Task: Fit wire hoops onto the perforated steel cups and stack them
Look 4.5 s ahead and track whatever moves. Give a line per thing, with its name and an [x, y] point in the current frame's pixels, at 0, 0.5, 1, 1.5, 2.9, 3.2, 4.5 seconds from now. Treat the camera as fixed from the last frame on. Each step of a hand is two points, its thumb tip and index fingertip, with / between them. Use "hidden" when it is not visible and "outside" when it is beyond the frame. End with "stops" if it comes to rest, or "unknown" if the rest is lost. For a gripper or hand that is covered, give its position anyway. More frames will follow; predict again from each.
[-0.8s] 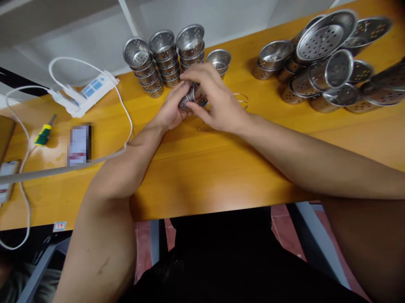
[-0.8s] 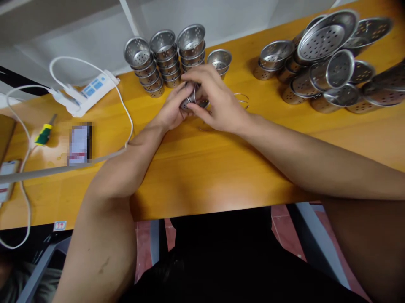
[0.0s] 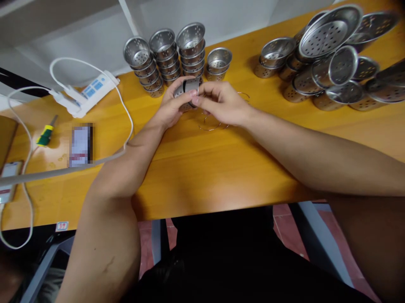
perforated steel cup: [192, 90] [196, 95] [195, 92] [197, 93] [193, 89] [194, 91] [233, 40]
left hand: [196, 89]/[191, 82] [199, 93]/[194, 83] [196, 79]/[195, 85] [197, 83]/[194, 83] [181, 68]/[192, 82] [186, 69]/[192, 84] [180, 62]/[196, 87]
right hand: [182, 101]/[195, 103] [191, 90]/[203, 101] [194, 86]/[205, 107] [189, 93]/[213, 101] [200, 82]/[215, 97] [194, 99]/[203, 93] [223, 68]/[235, 8]

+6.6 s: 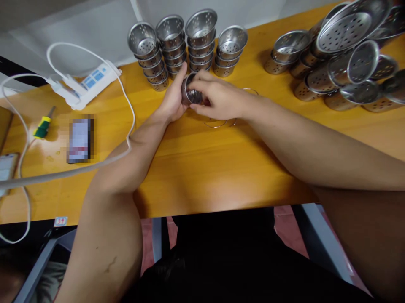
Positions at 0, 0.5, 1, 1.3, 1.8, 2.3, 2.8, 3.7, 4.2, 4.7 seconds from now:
perforated steel cup: [191, 90] [191, 89] [191, 92] [194, 87] [196, 86] [195, 83] [196, 84] [203, 91] [197, 86] [242, 23]
left hand: [186, 48]/[196, 80] [185, 57]/[191, 73] [187, 63]/[203, 76] [198, 58]/[205, 80] [199, 61]/[202, 84] [193, 54]/[204, 78] [196, 56]/[201, 78] [209, 76]/[208, 84] [198, 63]/[205, 78] [201, 57]/[203, 79]
right hand: [183, 118]/[186, 105] [187, 108]/[191, 107] [194, 115]/[198, 111] [193, 106]/[207, 99] [193, 90]/[212, 96] [189, 80]/[214, 88] [195, 78]/[221, 87] [206, 96]/[218, 100] [200, 98]/[204, 71] [230, 49]/outside

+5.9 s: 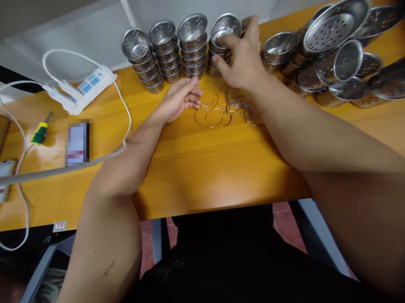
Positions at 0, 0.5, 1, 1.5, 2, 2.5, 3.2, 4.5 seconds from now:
perforated steel cup: [226, 32] [218, 35] stops
perforated steel cup: [280, 47] hidden hidden hidden [251, 44] [241, 54] [198, 87] [194, 82]
left hand: [201, 68]/[198, 85] [201, 76]/[198, 86] [201, 79]/[199, 88] [201, 80]/[199, 88] [202, 80]/[200, 88] [202, 80]/[199, 87] [203, 84]/[200, 85] [195, 78]/[191, 81]
right hand: [213, 61]/[214, 38] [238, 65]/[251, 43] [238, 66]/[247, 39] [248, 72]/[252, 73] [228, 64]/[231, 51] [228, 64]/[220, 64] [208, 88]/[205, 93] [222, 90]/[215, 97]

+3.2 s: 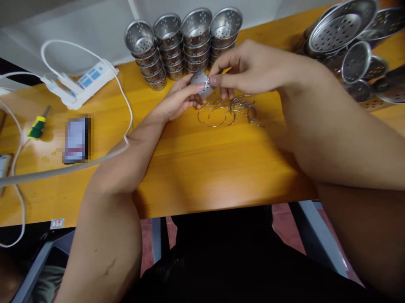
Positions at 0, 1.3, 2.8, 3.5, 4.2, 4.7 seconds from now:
perforated steel cup: [202, 84] [198, 80] hidden [231, 14] stops
perforated steel cup: [271, 69] [271, 69] [271, 69] [271, 69] [255, 71] [202, 76]
left hand: [207, 81]/[204, 83] [199, 75]/[195, 79] [205, 76]/[203, 84] [206, 81]/[204, 86] [206, 81]/[203, 86] [207, 89]/[204, 80]
right hand: [212, 86]/[209, 91] [225, 88]/[219, 95] unknown

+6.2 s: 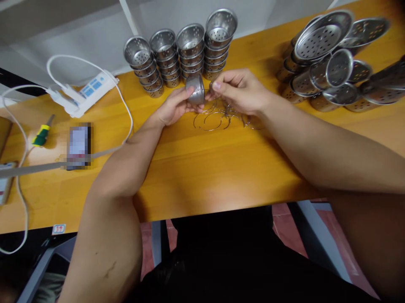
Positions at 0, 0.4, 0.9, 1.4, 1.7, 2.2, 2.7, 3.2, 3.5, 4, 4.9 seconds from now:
perforated steel cup: [196, 89] [192, 86] [202, 95] [229, 70] [238, 74] stops
perforated steel cup: [323, 36] [323, 36] [323, 36] [323, 36] [323, 36] [323, 36] [333, 29] [341, 23] [295, 45] [207, 89] [201, 94]
left hand: [200, 80]/[201, 96] [195, 81]/[196, 89] [206, 98]/[202, 93] [206, 100]/[202, 96] [205, 100]/[203, 96] [203, 101]/[202, 95] [203, 102]/[201, 96] [204, 102]/[201, 96] [203, 102]/[201, 96] [204, 94]/[201, 95] [205, 103]/[202, 96]
right hand: [203, 89]/[214, 93] [201, 110]/[215, 107] [198, 118]/[200, 88] [219, 92]/[224, 61] [233, 94]/[241, 60] [240, 80]/[253, 46] [262, 59]/[292, 19] [279, 53]/[278, 31] [292, 24]/outside [206, 108]/[195, 105] [194, 120]/[197, 110]

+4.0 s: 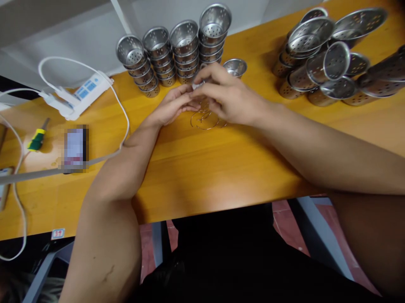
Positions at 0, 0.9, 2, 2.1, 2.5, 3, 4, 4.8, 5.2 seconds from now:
perforated steel cup: [200, 88] [194, 93] [197, 94] [196, 94] [198, 95] [198, 95] [192, 87] [195, 90] [197, 91]
left hand: [200, 93]/[197, 93] [201, 102]/[198, 94] [201, 104]/[202, 95] [201, 104]/[202, 95] [202, 105]/[203, 95] [203, 106]/[203, 93] [196, 81]/[199, 89] [200, 93]/[196, 90] [204, 93]/[198, 90]
right hand: [202, 107]/[191, 104] [191, 120]/[194, 109] [191, 96]/[212, 103] [190, 95]/[214, 104] [192, 92]/[217, 104] [196, 89]/[216, 103] [200, 90]/[227, 101] [197, 107]/[211, 102] [198, 108]/[211, 106]

